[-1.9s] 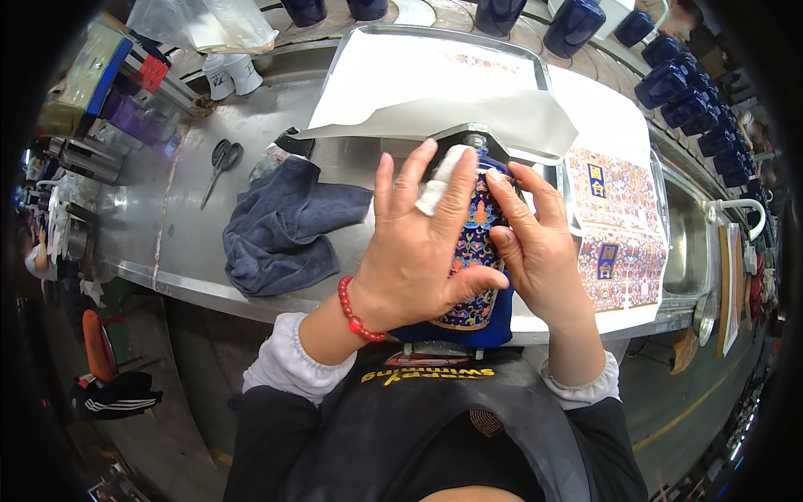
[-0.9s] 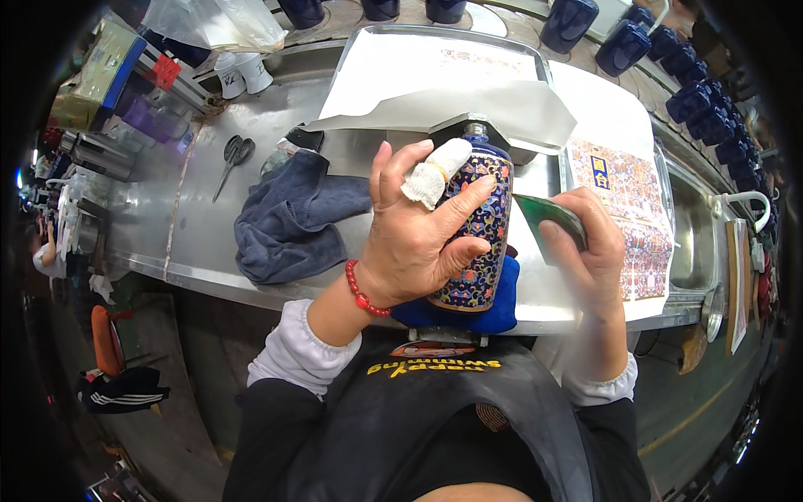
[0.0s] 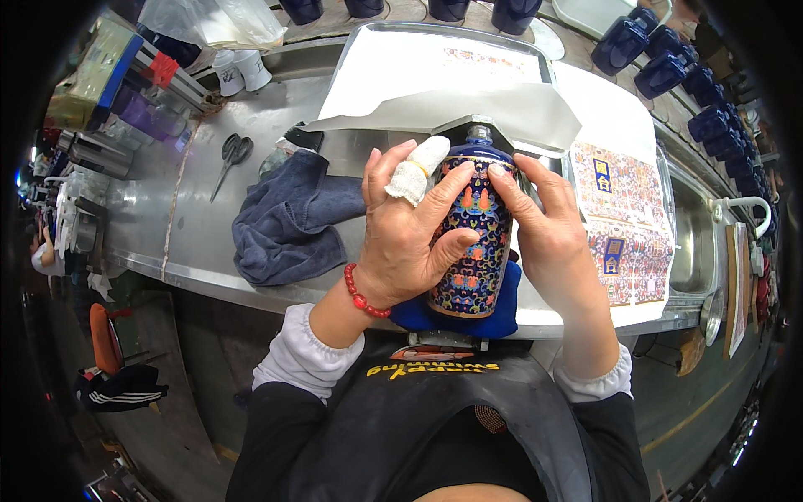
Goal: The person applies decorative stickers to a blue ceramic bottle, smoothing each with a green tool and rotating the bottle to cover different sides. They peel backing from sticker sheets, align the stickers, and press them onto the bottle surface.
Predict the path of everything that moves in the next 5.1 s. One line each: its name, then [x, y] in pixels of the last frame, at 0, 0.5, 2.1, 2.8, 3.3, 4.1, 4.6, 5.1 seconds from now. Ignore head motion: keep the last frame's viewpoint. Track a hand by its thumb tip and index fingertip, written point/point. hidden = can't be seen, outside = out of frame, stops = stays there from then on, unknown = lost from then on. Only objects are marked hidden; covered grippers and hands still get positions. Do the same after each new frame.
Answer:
left hand: [482, 242]/[467, 168] [466, 237]/[440, 163] [464, 300]/[428, 204] [456, 299]/[430, 202] [445, 297]/[440, 205] [452, 300]/[437, 207] [447, 298]/[436, 207] [458, 300]/[437, 207]
right hand: [527, 220]/[493, 171] [519, 235]/[496, 191] [474, 306]/[501, 205] [472, 303]/[498, 209] stops

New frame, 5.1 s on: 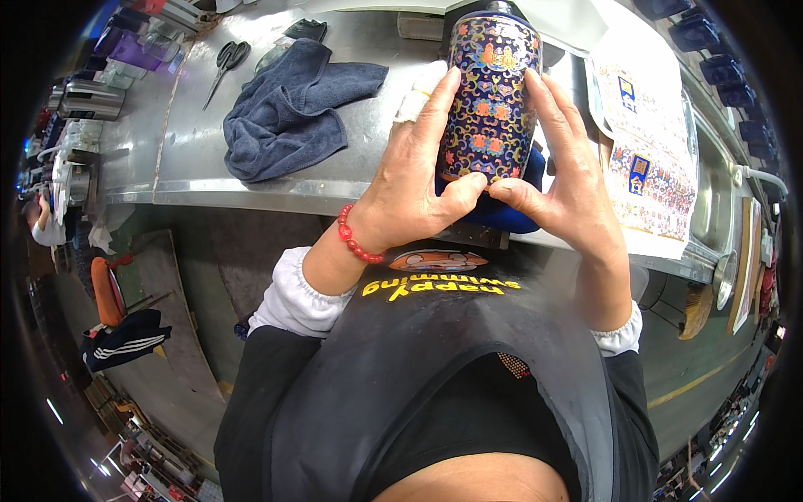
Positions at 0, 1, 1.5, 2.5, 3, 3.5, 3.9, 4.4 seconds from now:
green squeegee card: hidden hidden hidden hidden hidden [502, 94] [487, 167] [568, 68]
left hand: [478, 180]/[454, 72] [468, 179]/[451, 70] [473, 177]/[450, 68] [470, 178]/[446, 72] [472, 186]/[441, 77] [469, 185]/[440, 78] [459, 209]/[440, 117] [477, 194]/[457, 89]
right hand: [487, 190]/[527, 75] [490, 184]/[529, 73] [490, 184]/[527, 72] [492, 183]/[529, 75] [493, 182]/[529, 80] [515, 126]/[509, 97] [529, 170]/[513, 149] [539, 79]/[540, 58]

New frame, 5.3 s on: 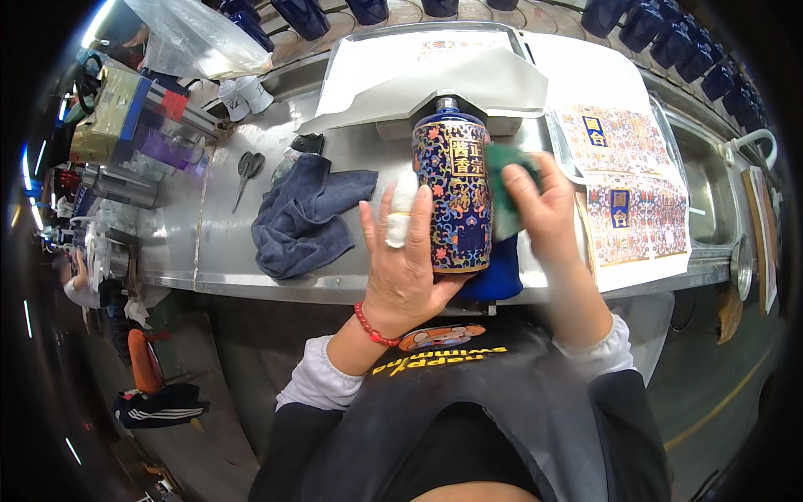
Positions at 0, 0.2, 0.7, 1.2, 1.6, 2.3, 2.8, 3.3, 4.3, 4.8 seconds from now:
green squeegee card: [509, 186] [528, 198] [510, 152] [506, 135] [503, 133] hidden hidden hidden hidden hidden
left hand: [468, 265]/[414, 188] [466, 276]/[416, 187] [472, 286]/[415, 192] [467, 281]/[417, 184] [455, 181]/[439, 125] [490, 207]/[453, 122] [492, 206]/[457, 117] [492, 261]/[436, 144] [508, 274]/[450, 150] [499, 254]/[434, 135]
right hand: [505, 175]/[505, 166] [531, 180]/[528, 176] [512, 186]/[486, 141] [489, 161]/[467, 124] [502, 160]/[473, 118] [508, 186]/[479, 133] [502, 185]/[473, 127] [500, 223]/[485, 163] [495, 227]/[482, 163] [499, 209]/[486, 142]

